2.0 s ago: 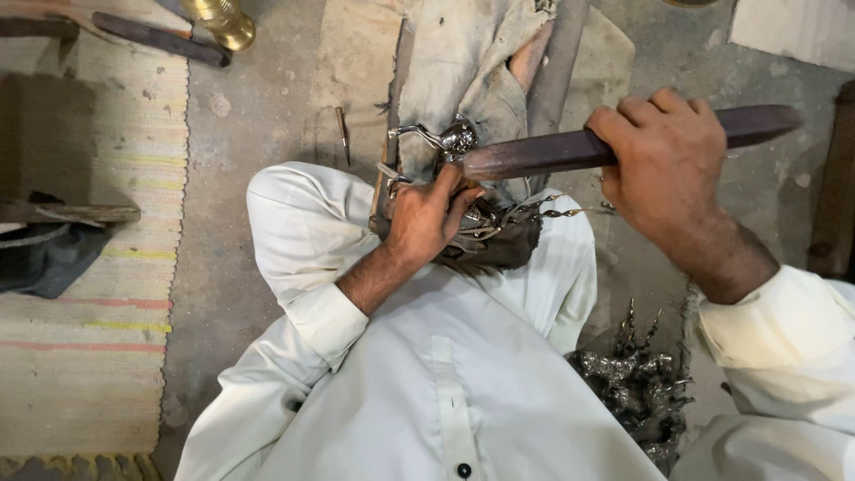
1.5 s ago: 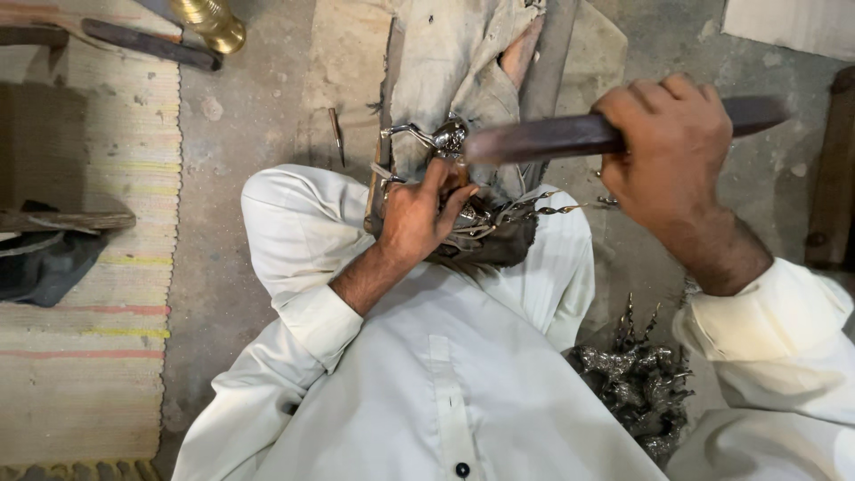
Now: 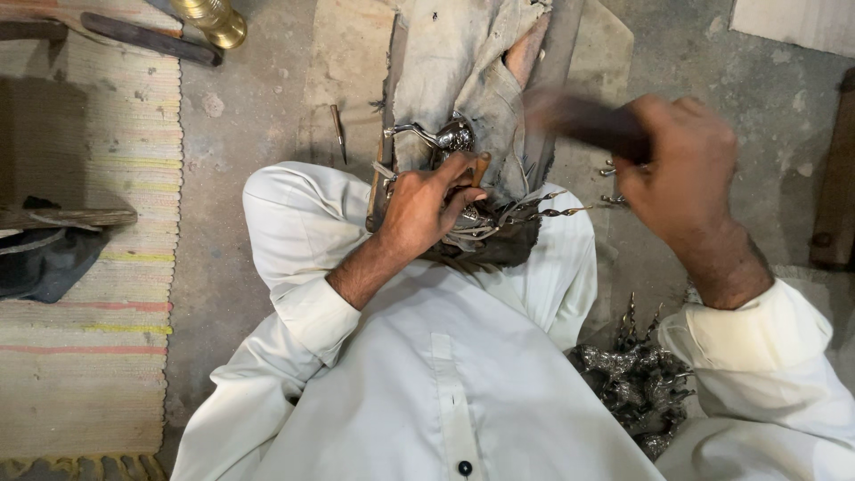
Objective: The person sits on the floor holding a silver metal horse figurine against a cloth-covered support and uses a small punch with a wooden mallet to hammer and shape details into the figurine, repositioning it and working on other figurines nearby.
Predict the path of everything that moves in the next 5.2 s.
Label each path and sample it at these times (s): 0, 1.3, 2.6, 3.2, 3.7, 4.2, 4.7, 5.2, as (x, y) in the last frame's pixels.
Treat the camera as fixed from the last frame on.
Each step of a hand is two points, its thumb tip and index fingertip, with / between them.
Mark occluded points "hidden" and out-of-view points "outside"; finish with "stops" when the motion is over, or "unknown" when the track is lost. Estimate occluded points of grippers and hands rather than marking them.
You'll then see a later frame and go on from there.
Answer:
dark wooden mallet stick: (628, 136) (617, 140) (628, 138) (638, 159) (604, 178) (609, 174) (627, 153) (621, 175)
left hand: (482, 193)/(475, 159) (481, 194)/(474, 166) (481, 196)/(478, 167) (484, 188)/(485, 158) (486, 203)/(487, 171) stops
right hand: (622, 145)/(628, 129) (600, 152)/(620, 138) (610, 162)/(621, 141) (622, 177)/(617, 149) (597, 186)/(600, 166) (606, 182)/(610, 159) (605, 180)/(615, 157) (604, 175)/(619, 159)

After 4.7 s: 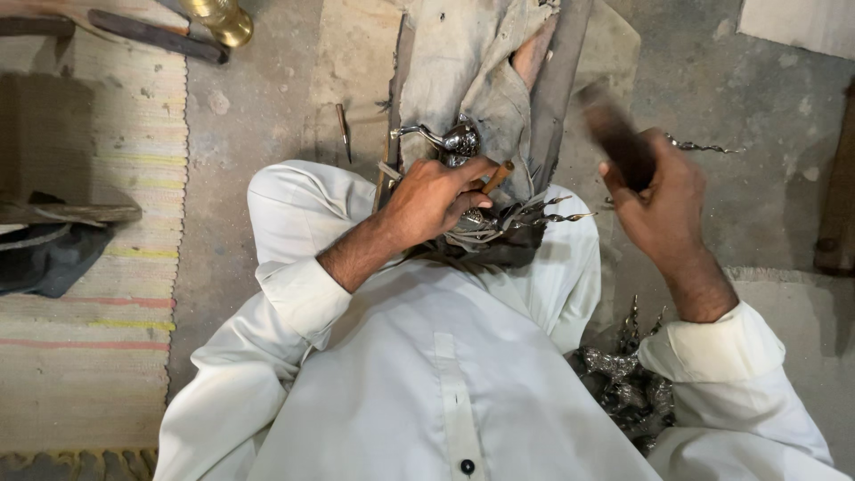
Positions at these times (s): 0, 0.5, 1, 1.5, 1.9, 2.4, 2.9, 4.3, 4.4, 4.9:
dark wooden mallet stick: (632, 155) (626, 177) (637, 195) (595, 260) (599, 255) (601, 248) (618, 249) (561, 293) (563, 290) (578, 296)
small orange-brown punch: (496, 179) (498, 180) (471, 152) (502, 202) (504, 200) (506, 200) (509, 202) (507, 217) stops
left hand: (488, 202)/(490, 170) (490, 203)/(494, 171) (476, 179)/(476, 148) (487, 221)/(510, 189) (491, 218)/(507, 188) (492, 218)/(508, 188) (488, 215)/(507, 190) (483, 223)/(516, 208) stops
right hand: (609, 182)/(620, 159) (608, 177)/(624, 161) (624, 208)/(636, 192) (565, 278)/(580, 252) (584, 264)/(605, 232) (590, 260)/(614, 227) (589, 254)/(614, 236) (543, 287)/(578, 268) (542, 290)/(576, 270) (547, 288)/(584, 271)

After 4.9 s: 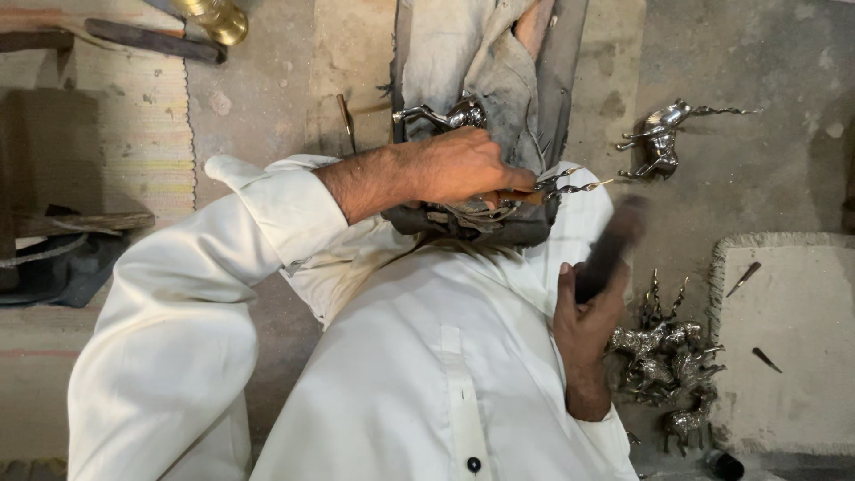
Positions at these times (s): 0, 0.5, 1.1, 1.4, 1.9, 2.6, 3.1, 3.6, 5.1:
dark wooden mallet stick: (596, 273) (581, 263) (561, 265) (564, 268) (589, 279) (577, 277) (576, 268) (566, 264) (572, 270)
small orange-brown punch: (522, 198) (524, 197) (514, 197) (517, 202) (518, 203) (519, 203) (519, 200) (521, 179) (518, 205)
right hand: (564, 268)/(600, 247) (564, 272)/(591, 246) (535, 273)/(557, 252) (543, 265)/(574, 248) (562, 271)/(597, 257) (561, 270)/(597, 256) (562, 276)/(590, 258) (542, 273)/(564, 254) (557, 275)/(583, 259)

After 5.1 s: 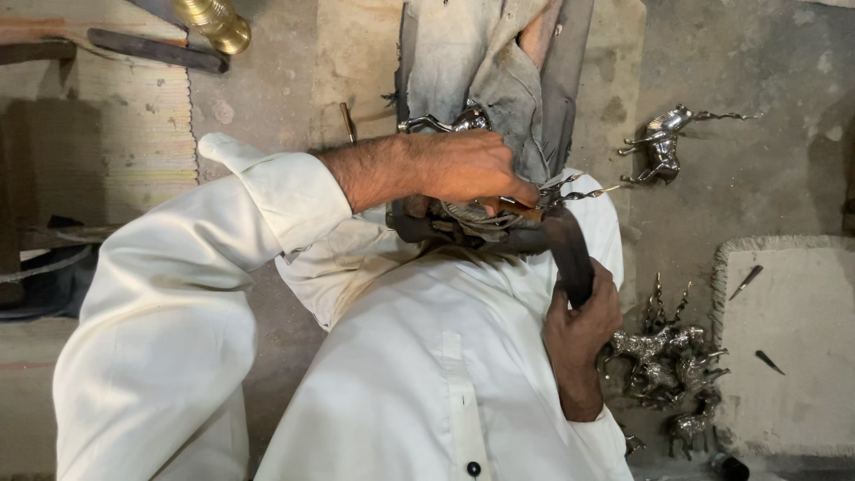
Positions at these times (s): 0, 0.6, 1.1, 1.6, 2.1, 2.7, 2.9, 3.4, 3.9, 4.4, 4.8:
dark wooden mallet stick: (576, 275) (600, 299) (588, 254) (611, 206) (630, 184) (639, 184) (631, 190) (647, 190) (644, 198) (652, 187) (651, 150)
small orange-brown punch: (522, 211) (520, 212) (493, 173) (487, 179) (491, 177) (496, 178) (494, 177) (499, 180) (471, 134) (488, 156) (490, 157)
left hand: (497, 212)/(530, 202) (493, 214)/(527, 205) (486, 193)/(499, 161) (461, 187)/(486, 167) (463, 186)/(491, 167) (475, 193)/(497, 167) (463, 191)/(499, 166) (465, 188)/(507, 164) (473, 151)/(481, 126) (482, 176)/(491, 142) (479, 178)/(488, 149)
right hand: (561, 280)/(587, 264) (572, 280)/(607, 267) (557, 268)/(573, 248) (614, 214)/(631, 185) (622, 195)/(629, 164) (634, 195)/(647, 163) (632, 197)/(639, 161) (637, 203)/(643, 172) (639, 214)/(653, 184) (621, 208)/(639, 186) (622, 170)/(646, 140)

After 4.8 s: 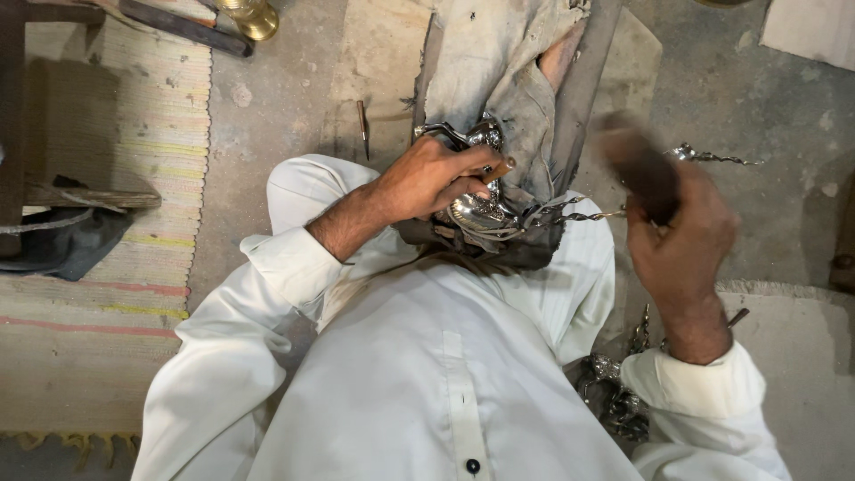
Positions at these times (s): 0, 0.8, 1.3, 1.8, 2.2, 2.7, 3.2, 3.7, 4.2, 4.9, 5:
dark wooden mallet stick: (652, 183) (622, 183) (638, 152) (628, 165) (644, 159) (638, 170) (615, 158) (571, 86) (613, 69) (618, 84) (610, 93)
small orange-brown punch: (497, 171) (502, 164) (506, 160) (507, 163) (511, 164) (505, 162) (458, 144) (456, 143) (461, 143) (467, 144) (484, 146)
left hand: (484, 190)/(496, 163) (490, 191)/(501, 158) (497, 189)/(506, 151) (499, 191)/(508, 154) (499, 192)/(513, 156) (500, 190)/(517, 154) (473, 168)/(452, 151) (477, 165)/(449, 152) (480, 166)/(457, 145) (482, 166)/(465, 137) (490, 174)/(484, 136)
right hand: (622, 198)/(648, 173) (616, 200)/(625, 171) (625, 172)/(634, 148) (625, 167)/(633, 153) (620, 165)/(642, 146) (634, 184)/(635, 161) (596, 184)/(618, 164) (565, 108)/(555, 71) (584, 90)/(565, 54) (605, 105)/(581, 74) (608, 113)/(598, 86)

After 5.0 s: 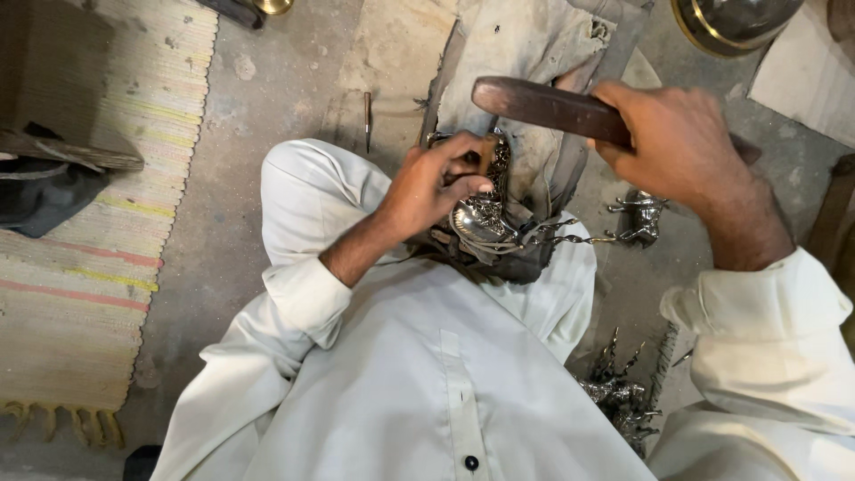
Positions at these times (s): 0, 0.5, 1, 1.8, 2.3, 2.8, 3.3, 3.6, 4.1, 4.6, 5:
dark wooden mallet stick: (612, 123) (645, 154) (645, 134) (636, 158) (616, 182) (634, 174) (644, 174) (658, 152) (610, 175) (597, 126) (645, 96)
small orange-brown punch: (486, 156) (498, 163) (499, 164) (497, 163) (495, 175) (498, 177) (499, 179) (500, 178) (464, 158) (458, 167) (457, 165)
left hand: (488, 184)/(487, 147) (492, 189)/(492, 153) (493, 190)/(495, 156) (493, 190)/(494, 153) (490, 198)/(496, 162) (490, 200)/(493, 165) (493, 201)/(497, 167) (493, 201)/(498, 165) (479, 180)/(465, 148) (478, 183)/(451, 165) (479, 182)/(450, 170)
right hand: (607, 142)/(602, 115) (628, 167)/(625, 134) (630, 169)/(637, 137) (624, 165)/(642, 133) (596, 194)/(612, 176) (622, 186)/(629, 164) (632, 186)/(643, 163) (632, 174)/(654, 148) (596, 196)/(611, 177) (576, 141)/(570, 104) (590, 108)/(570, 81)

